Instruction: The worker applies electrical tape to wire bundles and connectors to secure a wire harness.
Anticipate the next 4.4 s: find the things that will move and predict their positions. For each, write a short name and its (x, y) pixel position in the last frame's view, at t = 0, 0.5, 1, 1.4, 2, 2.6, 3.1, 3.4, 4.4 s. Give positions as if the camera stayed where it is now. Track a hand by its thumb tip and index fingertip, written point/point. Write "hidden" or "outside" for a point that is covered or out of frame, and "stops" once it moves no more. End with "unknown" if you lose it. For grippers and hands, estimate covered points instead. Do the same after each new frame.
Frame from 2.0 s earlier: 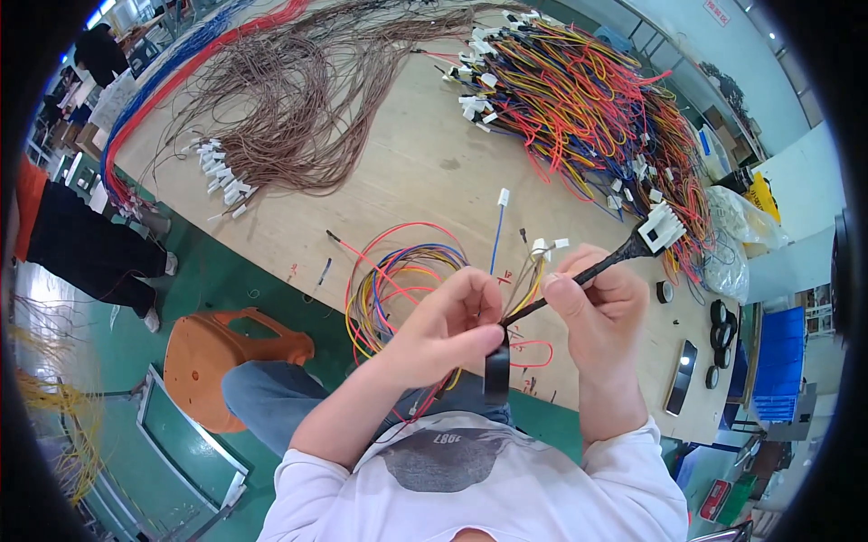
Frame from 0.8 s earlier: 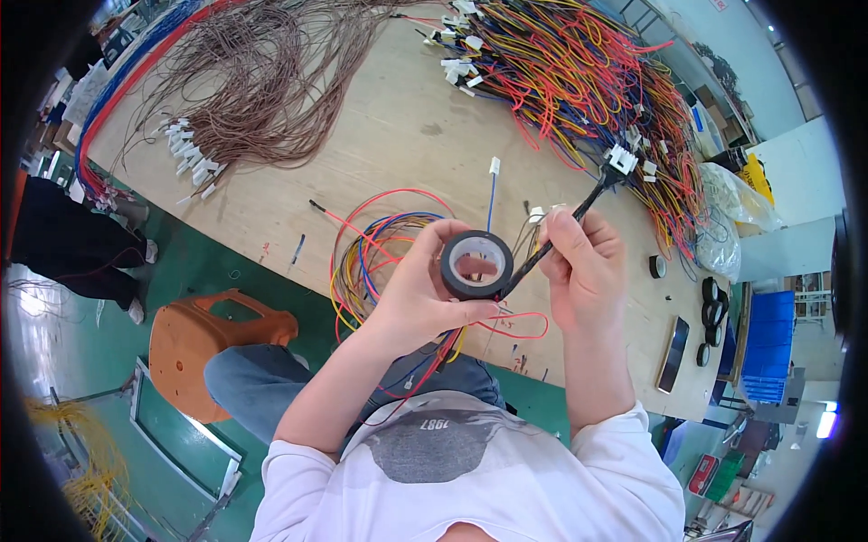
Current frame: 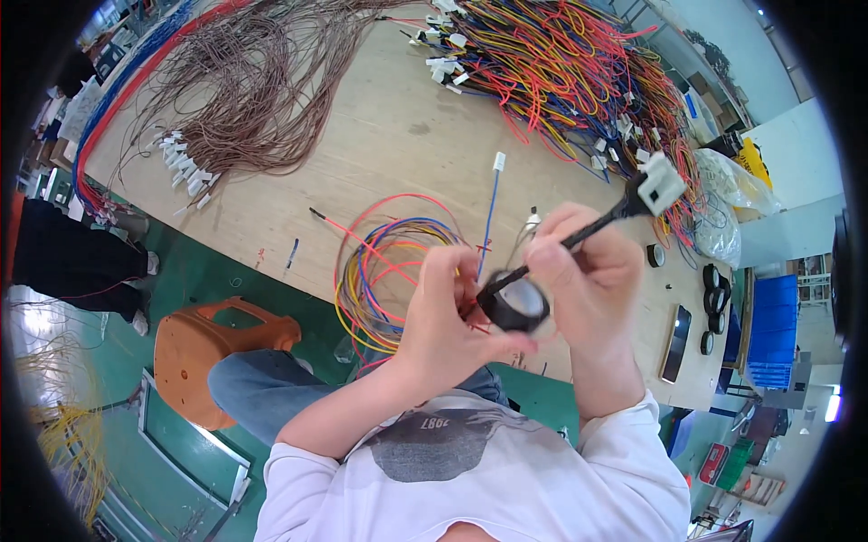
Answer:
black electrical tape roll: (515, 302) (433, 265) (505, 282) (562, 259) (600, 243) (593, 243) stops
coiled multicolored wire harness with white connectors: (423, 278) (439, 292) (415, 265) (439, 266) (408, 245) (388, 260) (382, 259) stops
left hand: (528, 344)/(481, 263) (461, 303)/(454, 236) (482, 294)/(485, 283) (468, 331)/(468, 319) (435, 272)/(437, 261) (405, 312)/(390, 283) (404, 320)/(394, 287) (406, 320)/(398, 294) (403, 329)/(391, 317)
right hand: (531, 249)/(536, 262) (570, 182)/(559, 201) (485, 300)/(497, 247) (487, 334)/(488, 316) (585, 257)/(588, 235) (463, 276)/(459, 263) (450, 280)/(449, 276) (453, 296)/(447, 291) (411, 323)/(406, 316)

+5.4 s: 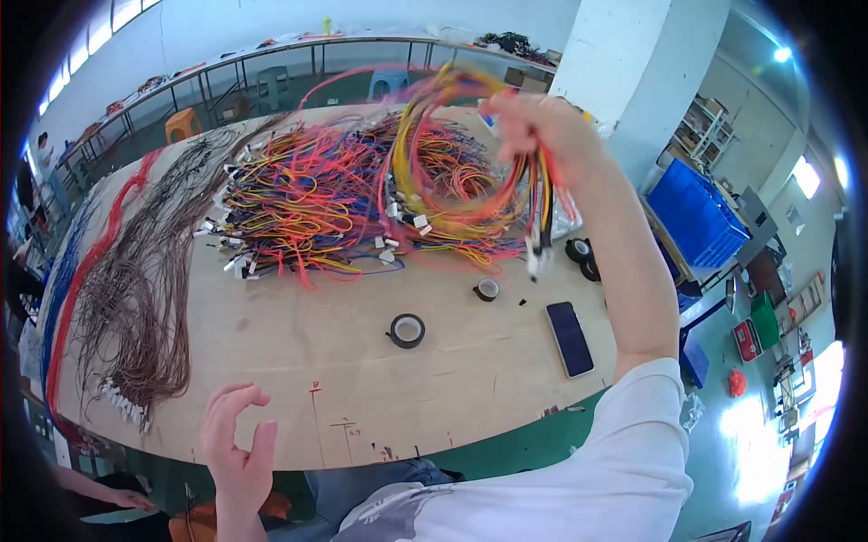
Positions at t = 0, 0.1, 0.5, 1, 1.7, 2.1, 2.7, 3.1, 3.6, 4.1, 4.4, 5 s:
coiled multicolored wire harness with white connectors: (468, 156) (490, 103) (458, 196) hidden hidden hidden hidden hidden hidden hidden hidden hidden
loose multicolored wire harness with white connectors: hidden (184, 526) (184, 526) outside outside outside (270, 540) outside outside (371, 477) (366, 457) (350, 398)
left hand: (272, 426)/(259, 397) (265, 431)/(253, 404) (239, 502)/(226, 486) (175, 520)/(165, 520) outside outside (328, 523)/(316, 514) (335, 530)/(342, 517) (288, 524)/(298, 529) (403, 461)/(403, 462) (394, 446)/(387, 427) (365, 406)/(368, 397)
right hand: (501, 100)/(492, 115) (541, 72)/(532, 77) (471, 228)/(465, 234) outside unknown

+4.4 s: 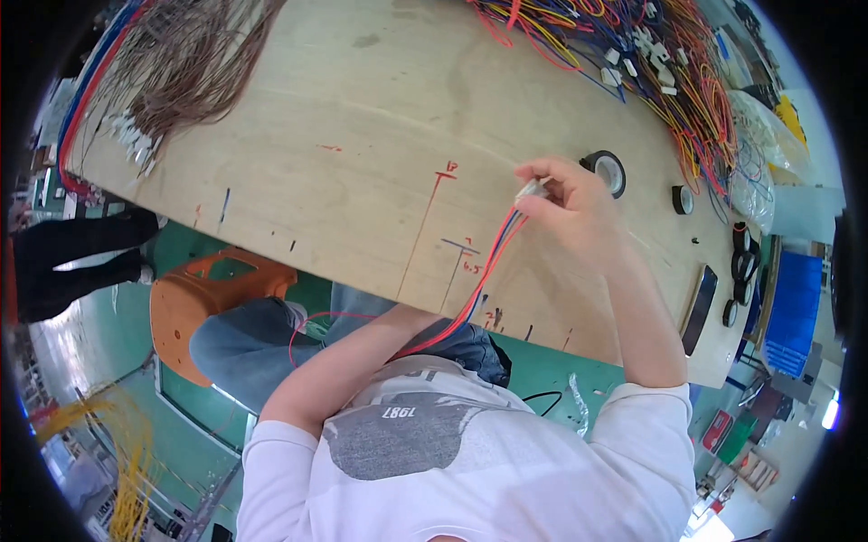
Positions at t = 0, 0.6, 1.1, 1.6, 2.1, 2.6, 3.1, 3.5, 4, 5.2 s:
black electrical tape roll: (605, 175) (605, 175) (548, 222) (557, 246) (568, 256) (567, 255) (566, 259) (553, 244) (521, 224) (266, 252)
loose multicolored wire harness with white connectors: (461, 314) (509, 228) (511, 209) (507, 211) (519, 208) (518, 207) (521, 212) (517, 192) (425, 328) (175, 417)
left hand: (472, 292)/(473, 263) (492, 237)/(500, 226) (509, 235)/(509, 223) (497, 221)/(501, 222) (494, 223)/(488, 222) (493, 218)/(485, 217) (497, 218)/(487, 217) (494, 212)/(494, 208) (473, 192)/(474, 198) (260, 276)/(297, 222)
right hand: (522, 203)/(523, 186) (562, 223)/(567, 190) (556, 264)/(569, 250) (560, 236)/(559, 224) (545, 234)/(553, 247) (546, 230)/(550, 244) (547, 230)/(554, 246) (528, 210)/(538, 222) (515, 202)/(505, 196) (349, 339)/(333, 313)

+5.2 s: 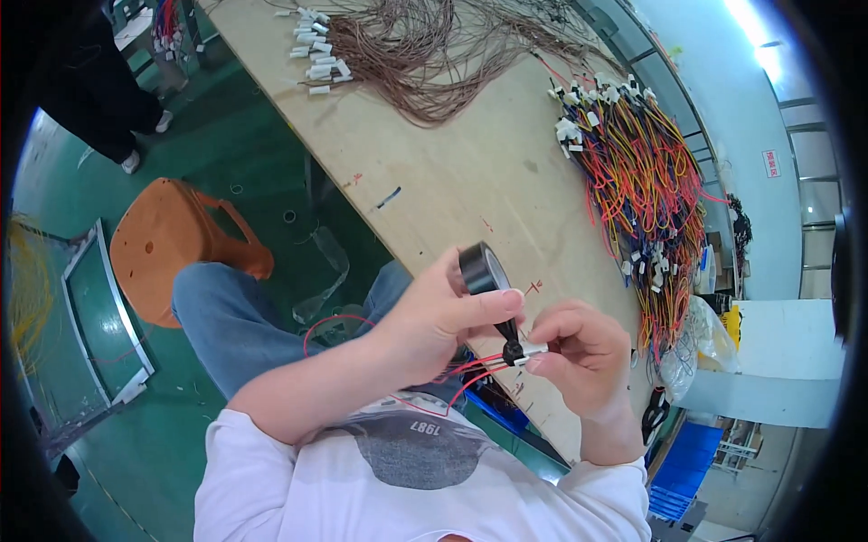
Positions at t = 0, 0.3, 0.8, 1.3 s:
black electrical tape roll: (484, 275) (488, 273) (506, 309) (500, 304)
loose multicolored wire harness with white connectors: (461, 373) (458, 382) (484, 402) (483, 400)
left hand: (513, 295)/(504, 270) (525, 312)/(507, 252) (511, 281)/(521, 309) (493, 313)/(525, 295)
right hand: (524, 360)/(530, 341) (527, 371)/(534, 345) (599, 382)/(590, 348) (617, 361)/(601, 333)

